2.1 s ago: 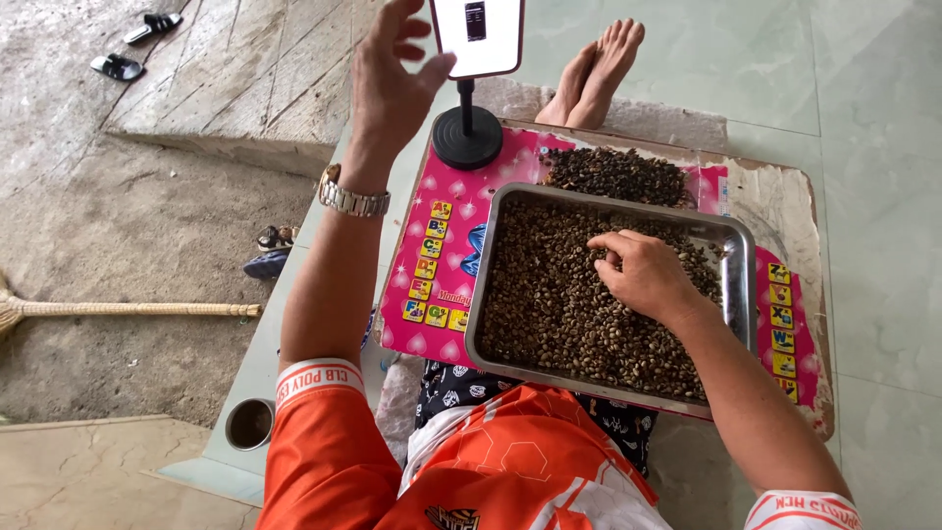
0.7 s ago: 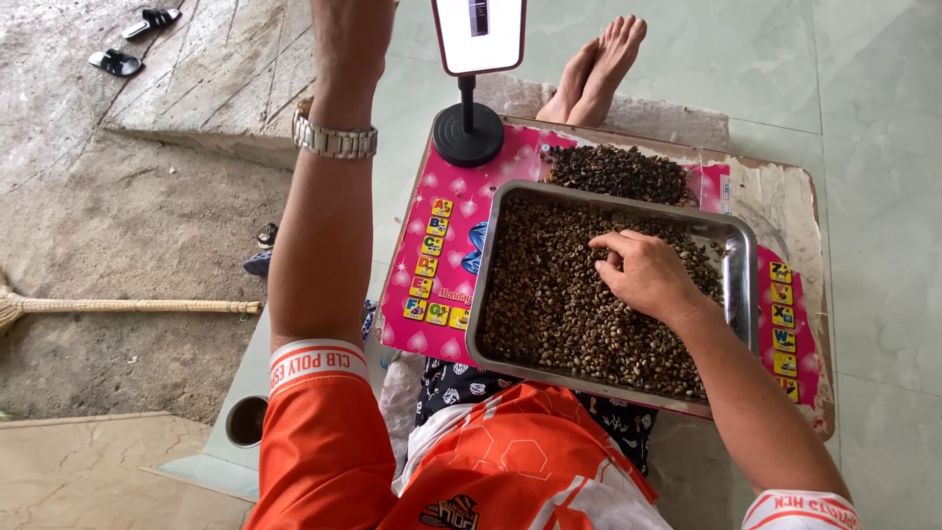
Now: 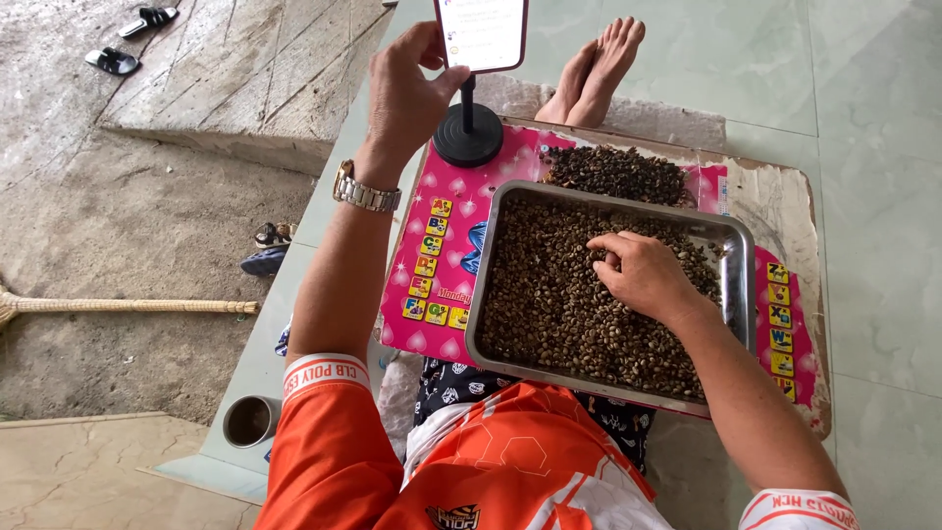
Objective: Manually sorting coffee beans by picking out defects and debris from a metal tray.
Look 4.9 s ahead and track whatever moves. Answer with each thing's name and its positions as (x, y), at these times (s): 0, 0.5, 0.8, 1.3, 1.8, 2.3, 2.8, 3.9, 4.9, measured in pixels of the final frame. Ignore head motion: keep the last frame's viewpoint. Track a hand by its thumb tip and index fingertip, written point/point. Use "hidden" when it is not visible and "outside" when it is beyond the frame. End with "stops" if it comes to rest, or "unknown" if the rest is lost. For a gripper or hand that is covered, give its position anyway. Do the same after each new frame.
left hand: (462, 70)/(455, 39) (455, 44)/(441, 6) (457, 33)/(440, 12) (538, 219)/(541, 215) (546, 278)/(547, 287) (563, 281)/(571, 276) (567, 289)/(576, 280) (565, 283)/(565, 284) (572, 287)/(583, 282)
right hand: (606, 265)/(594, 247) (605, 268)/(593, 250) (605, 268)/(593, 251) (605, 275)/(605, 259) (643, 252)/(632, 243) (671, 264)/(666, 252) (686, 287)/(677, 282) (676, 274)/(666, 260) (599, 280)/(601, 279)

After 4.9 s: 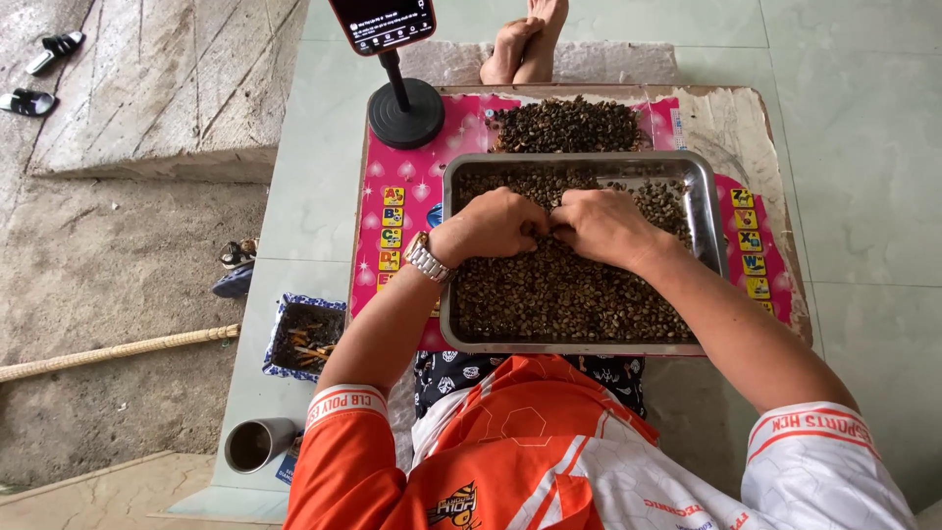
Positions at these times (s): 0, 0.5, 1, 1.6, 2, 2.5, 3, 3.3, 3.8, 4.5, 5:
dark coffee bean: hidden (558, 227) (572, 202) (605, 118) hidden hidden hidden hidden hidden hidden hidden
left hand: (532, 243)/(542, 236) (527, 223)/(526, 219) (532, 251)/(540, 245) (526, 241)/(532, 240) (526, 245)/(530, 239) (528, 247)/(529, 238) (526, 248)/(531, 237) (526, 248)/(530, 235) (525, 250)/(532, 238) (520, 244)/(530, 235) (531, 241)/(553, 226)
right hand: (560, 230)/(562, 228) (558, 230)/(563, 230) (579, 197)/(578, 203) (608, 121)/(608, 120) (628, 129)/(621, 130) (681, 240)/(673, 229) (612, 221)/(609, 215) (620, 244)/(610, 240) (598, 256)/(579, 243) (567, 245)/(556, 237) (614, 246)/(604, 235)

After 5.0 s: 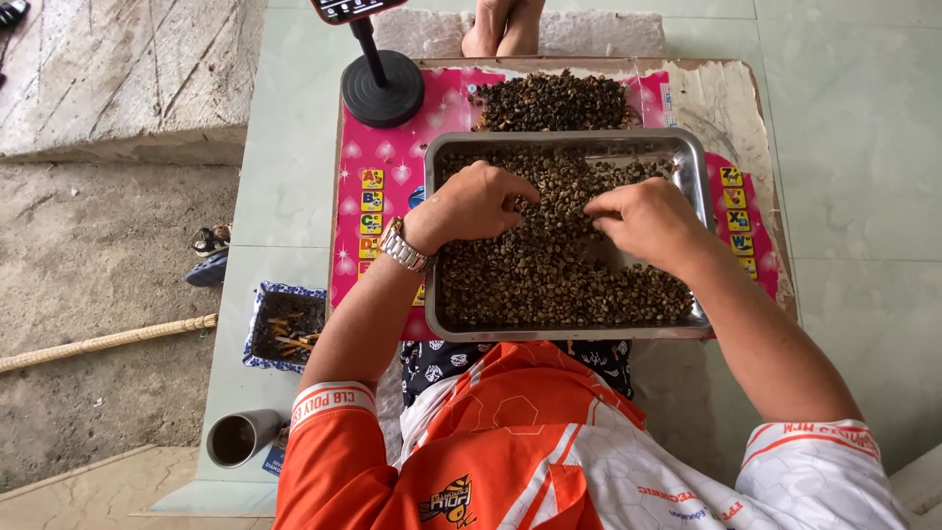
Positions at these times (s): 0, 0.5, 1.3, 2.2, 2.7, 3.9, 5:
left hand: (516, 220)/(538, 203) (513, 223)/(522, 215) (509, 225)/(516, 213) (505, 226)/(516, 210) (507, 217)/(516, 207) (528, 221)/(534, 217) (509, 186)/(511, 200)
right hand: (602, 223)/(591, 213) (568, 214)/(565, 205) (644, 168)/(638, 153) (629, 189)/(613, 169) (602, 210)/(596, 207) (580, 217)/(578, 211) (585, 191)/(573, 186)

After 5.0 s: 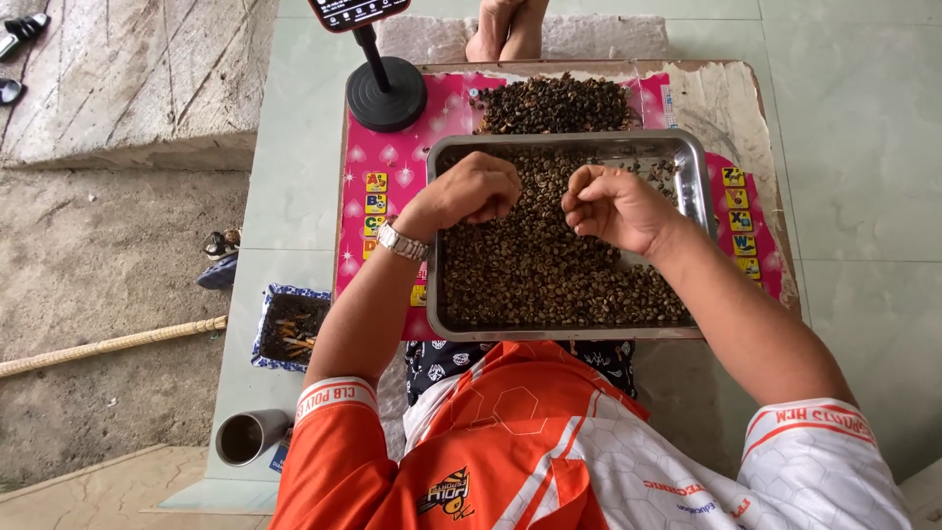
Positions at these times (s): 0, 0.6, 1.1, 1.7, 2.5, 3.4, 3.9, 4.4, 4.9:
left hand: (511, 189)/(514, 202) (497, 212)/(497, 216) (493, 216)/(498, 218) (505, 226)/(515, 218) (515, 215)/(524, 207) (509, 240)/(508, 243) (508, 255)/(509, 248) (503, 229)/(514, 222) (520, 243)/(519, 242)
right hand: (586, 193)/(575, 189) (588, 177)/(557, 172) (567, 208)/(562, 204) (556, 229)/(555, 227) (590, 193)/(578, 196) (589, 197)/(587, 193) (569, 230)/(565, 214) stops

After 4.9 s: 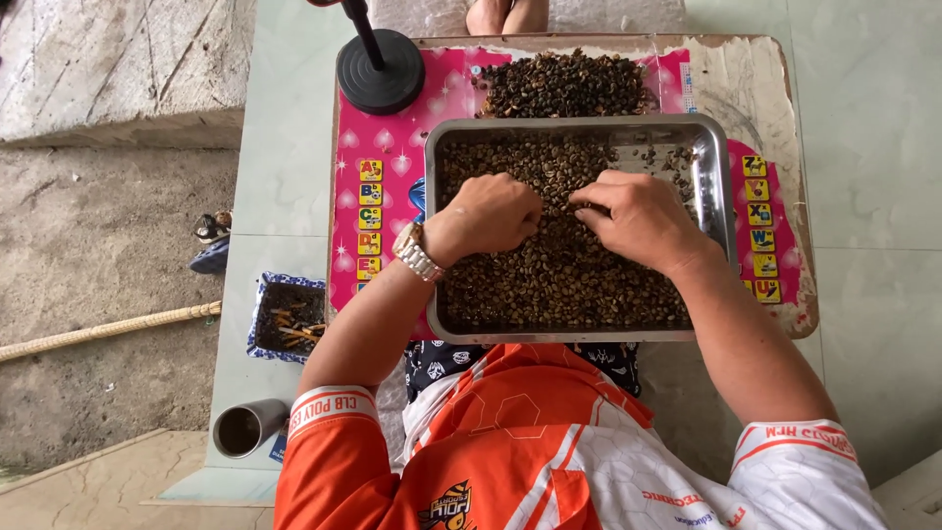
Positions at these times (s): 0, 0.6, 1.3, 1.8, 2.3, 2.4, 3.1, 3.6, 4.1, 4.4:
left hand: (528, 227)/(527, 226) (525, 213)/(534, 208) (529, 209)/(536, 208) (528, 217)/(537, 215) (530, 216)/(527, 217) (544, 212)/(544, 210) (552, 232)/(565, 227) (553, 211)/(551, 213) (548, 199)/(555, 203) (547, 215)/(550, 214)
right hand: (579, 213)/(575, 200) (578, 219)/(580, 214) (583, 215)/(585, 208) (575, 214)/(574, 215) (577, 204)/(578, 210) (595, 190)/(593, 196) (595, 213)/(593, 204) (623, 211)/(614, 204) (602, 219)/(607, 221) (641, 189)/(632, 199)

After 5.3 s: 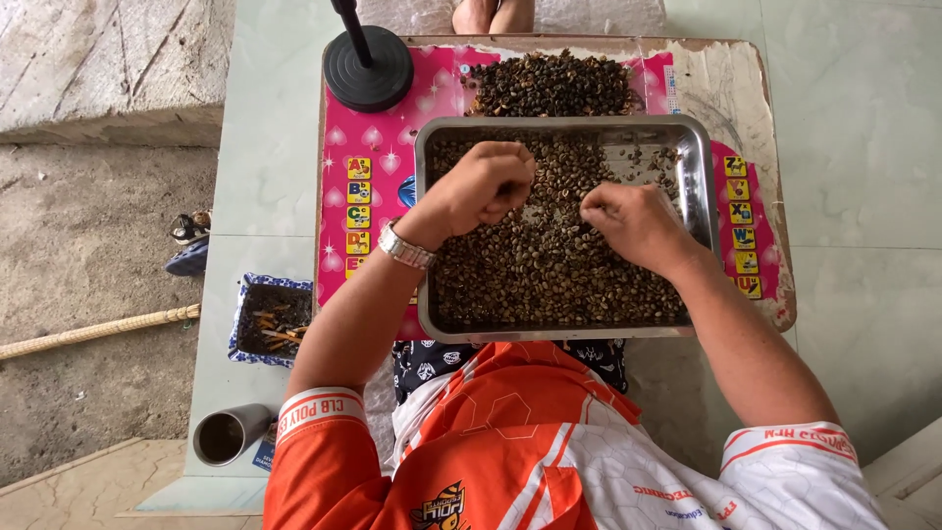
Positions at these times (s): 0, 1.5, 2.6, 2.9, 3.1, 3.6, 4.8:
left hand: (525, 165)/(529, 182) (528, 197)/(523, 204) (531, 167)/(538, 175) (548, 217)/(553, 217) (537, 265)/(547, 252) (530, 219)/(534, 215) (542, 228)/(542, 230)
right hand: (590, 214)/(582, 210) (586, 209)/(580, 207) (594, 200)/(596, 204) (615, 189)/(607, 188) (602, 215)/(597, 210) (604, 223)/(598, 214) (603, 223)/(599, 225)

